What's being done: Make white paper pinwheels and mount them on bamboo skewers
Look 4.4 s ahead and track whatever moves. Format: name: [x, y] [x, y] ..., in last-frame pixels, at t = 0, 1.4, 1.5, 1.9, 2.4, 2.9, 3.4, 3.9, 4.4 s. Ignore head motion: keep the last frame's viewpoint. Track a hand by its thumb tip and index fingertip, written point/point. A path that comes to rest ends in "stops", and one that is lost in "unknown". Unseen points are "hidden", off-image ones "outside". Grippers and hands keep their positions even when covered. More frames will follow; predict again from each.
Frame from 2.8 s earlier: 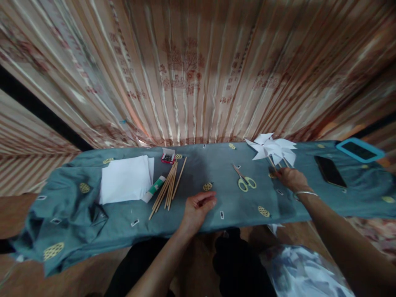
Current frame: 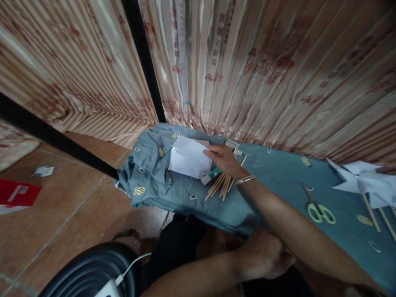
white paper sheet: [191, 157] [286, 204] [282, 200] [273, 197] [269, 193] stops
left hand: [292, 261]/[296, 265] [264, 216]/[264, 213] [262, 213]/[262, 211] [254, 207]/[250, 191] [259, 219]/[265, 205] [262, 227]/[264, 206] stops
right hand: [204, 152]/[205, 160] [291, 224]/[285, 212] [293, 218]/[286, 210] [279, 197]/[273, 195] [274, 192]/[269, 193] [273, 191]/[269, 193] [272, 191]/[268, 192] [272, 191]/[269, 193] [272, 192]/[269, 188]

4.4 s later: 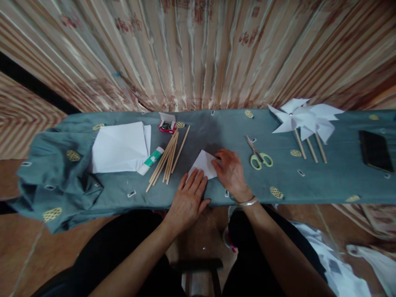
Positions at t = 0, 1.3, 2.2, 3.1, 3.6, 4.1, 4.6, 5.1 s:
white paper sheet: [204, 165] [210, 166] [206, 170] [221, 173] [216, 170] [217, 169] stops
left hand: [209, 199]/[207, 179] [210, 199]/[208, 178] [191, 206]/[193, 189] [212, 189]/[206, 165] [219, 181]/[194, 154] [214, 177]/[197, 153] [221, 182]/[199, 154] [221, 181]/[199, 154]
right hand: [214, 161]/[212, 157] [227, 184]/[216, 175] [225, 179]/[220, 167] [231, 179]/[232, 164] [225, 189]/[226, 169] [223, 187]/[228, 164] [222, 189]/[229, 163] [223, 189]/[231, 162]

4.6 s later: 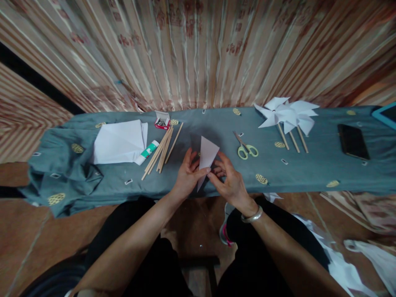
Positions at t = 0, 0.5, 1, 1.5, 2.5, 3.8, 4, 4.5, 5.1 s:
white paper sheet: [207, 157] [207, 158] [203, 160] [207, 161] [204, 166] stops
left hand: [209, 168]/[190, 146] [207, 166]/[190, 146] [198, 166]/[195, 152] [187, 170]/[204, 161] [190, 171]/[193, 168] [209, 191]/[209, 168] stops
right hand: [208, 173]/[215, 152] [209, 173]/[217, 150] [216, 175]/[207, 162] [210, 176]/[204, 171] [218, 170]/[217, 172] [216, 166]/[218, 166] stops

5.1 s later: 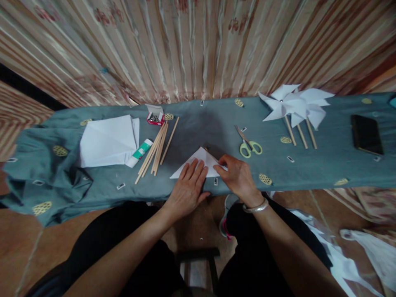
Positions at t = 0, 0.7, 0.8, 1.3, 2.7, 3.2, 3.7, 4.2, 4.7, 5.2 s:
white paper sheet: [201, 163] [201, 162] [201, 163] [203, 165] [197, 175] [194, 163] [185, 143] [154, 128] [164, 132] [169, 133]
green-handled scissors: [247, 144] [247, 144] [247, 144] [247, 144] [247, 144] [246, 146] [231, 161] [207, 181] [197, 190] [200, 189]
left hand: [208, 193]/[208, 169] [209, 194]/[207, 169] [208, 193]/[207, 169] [189, 196]/[187, 172] [188, 181]/[184, 161] [194, 172]/[191, 165] [181, 156]/[182, 151] [148, 141]/[154, 140] [157, 143]/[163, 141] [161, 145]/[168, 141]
right hand: [216, 165]/[217, 166] [209, 174]/[211, 158] [210, 174]/[213, 157] [233, 174]/[233, 159] [216, 174]/[214, 173] [250, 151]/[250, 148] [234, 167]/[234, 156] [205, 192]/[200, 175] [193, 204]/[188, 187] [196, 202]/[190, 188]

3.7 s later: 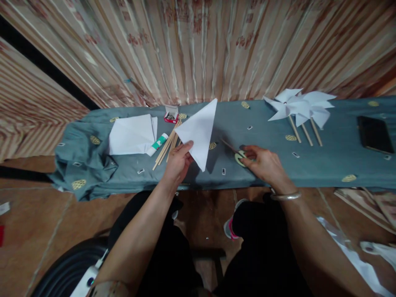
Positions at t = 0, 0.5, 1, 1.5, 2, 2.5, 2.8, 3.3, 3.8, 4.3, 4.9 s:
white paper sheet: [199, 132] [173, 120] [180, 123] [185, 125] [186, 125] [187, 124] [189, 125] [191, 127] [194, 130] [194, 133] [196, 135]
green-handled scissors: [238, 153] [217, 164] [208, 172] stops
left hand: [195, 142]/[195, 140] [167, 131]/[172, 131] [174, 133]/[179, 132] [178, 134]/[182, 132] [179, 134]/[184, 133] [179, 134]/[183, 133] [181, 136]/[186, 136] [184, 137]/[187, 137] [189, 140]/[191, 144] [181, 136]/[186, 138] [185, 138]/[188, 143]
right hand: [241, 158]/[241, 150] [215, 171]/[210, 161] [204, 180]/[199, 171] [206, 182]/[201, 173] [206, 183]/[200, 172] [206, 183]/[201, 174] [205, 183]/[200, 173] [206, 183]/[201, 173] [205, 183]/[200, 173] [206, 184]/[202, 174] [203, 183]/[204, 178]

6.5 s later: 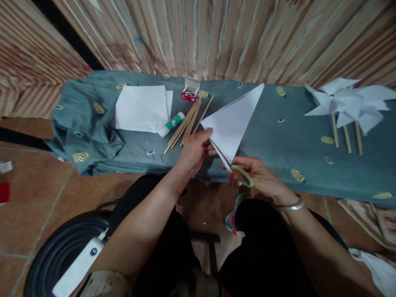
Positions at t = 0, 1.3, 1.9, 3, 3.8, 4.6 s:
white paper sheet: [231, 124] [241, 152] [257, 152] [234, 121] stops
green-handled scissors: [233, 167] [276, 146] [298, 143] [276, 134] [276, 134] [282, 133]
left hand: [216, 128]/[216, 135] [233, 144]/[224, 160] [246, 178]/[242, 165] [228, 130]/[218, 135] [228, 126]/[219, 131] [225, 127]/[220, 130]
right hand: [228, 177]/[226, 174] [256, 150]/[262, 154] [268, 146]/[271, 142] [273, 143]/[277, 133] [269, 138]/[265, 139] [251, 142]/[246, 148]

